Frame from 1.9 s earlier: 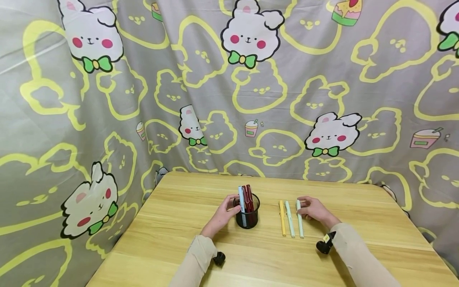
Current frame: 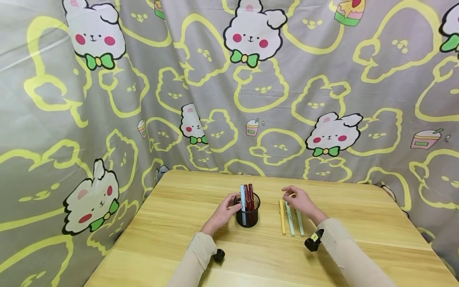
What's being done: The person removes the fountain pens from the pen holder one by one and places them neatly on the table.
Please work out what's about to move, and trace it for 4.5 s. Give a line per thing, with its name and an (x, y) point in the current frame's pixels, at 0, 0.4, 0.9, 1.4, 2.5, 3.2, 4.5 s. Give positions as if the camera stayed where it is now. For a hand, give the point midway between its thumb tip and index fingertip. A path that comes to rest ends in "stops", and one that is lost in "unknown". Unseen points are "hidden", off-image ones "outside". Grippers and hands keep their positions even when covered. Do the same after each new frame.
right hand: (284, 195) (272, 194) (257, 187) (254, 188) (255, 193) (255, 194) (259, 191)

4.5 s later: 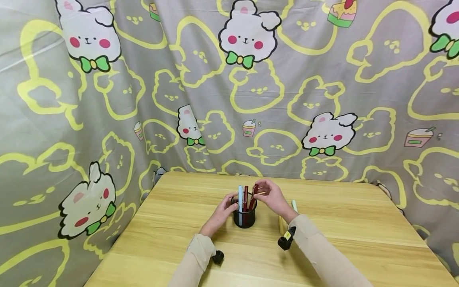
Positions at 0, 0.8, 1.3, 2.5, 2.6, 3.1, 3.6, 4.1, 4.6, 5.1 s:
dark red fountain pen: (252, 202) (265, 188) (279, 191) (307, 202) (308, 204) (310, 209) (309, 211) (308, 214) (308, 217) (306, 218)
right hand: (256, 191) (272, 175) (284, 176) (307, 185) (308, 187) (310, 193) (310, 197) (310, 200) (309, 204) (306, 205)

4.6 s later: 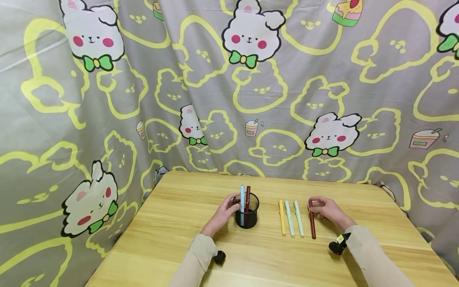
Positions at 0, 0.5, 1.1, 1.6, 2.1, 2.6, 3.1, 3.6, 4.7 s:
right hand: (311, 205) (308, 206) (307, 209) (307, 208) (309, 205) (287, 196) (264, 190) (254, 188) (254, 191)

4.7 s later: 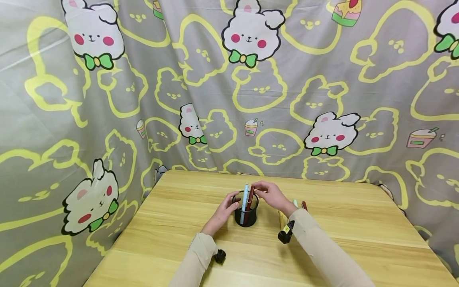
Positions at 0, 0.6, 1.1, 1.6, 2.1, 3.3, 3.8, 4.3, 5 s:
dark red fountain pen: (249, 203) (251, 205) (251, 205) (249, 204) (249, 203) (271, 185) (290, 192) (309, 200) (322, 211)
right hand: (254, 189) (256, 194) (254, 195) (252, 196) (252, 195) (280, 174) (294, 177) (308, 184) (320, 196)

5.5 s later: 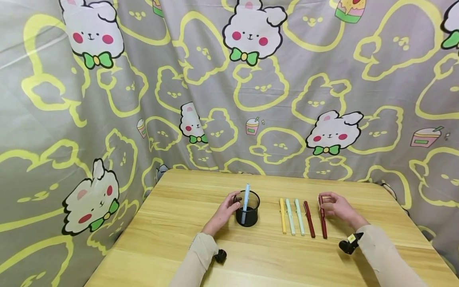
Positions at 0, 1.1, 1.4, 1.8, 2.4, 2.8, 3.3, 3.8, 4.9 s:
right hand: (323, 201) (320, 207) (319, 206) (317, 207) (316, 208) (316, 208) (316, 200) (296, 192) (252, 185)

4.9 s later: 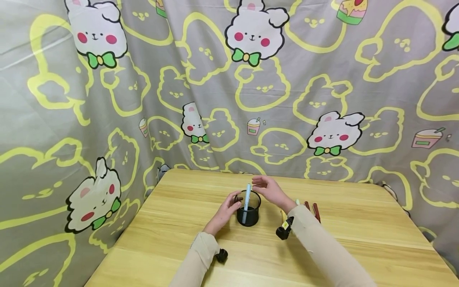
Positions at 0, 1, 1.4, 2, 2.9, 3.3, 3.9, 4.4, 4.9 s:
light blue fountain pen: (247, 203) (247, 204) (247, 204) (247, 205) (264, 185) (282, 185) (313, 198) (332, 214) (332, 221)
right hand: (253, 184) (250, 190) (249, 192) (249, 192) (272, 173) (288, 171) (316, 181) (332, 197) (332, 206)

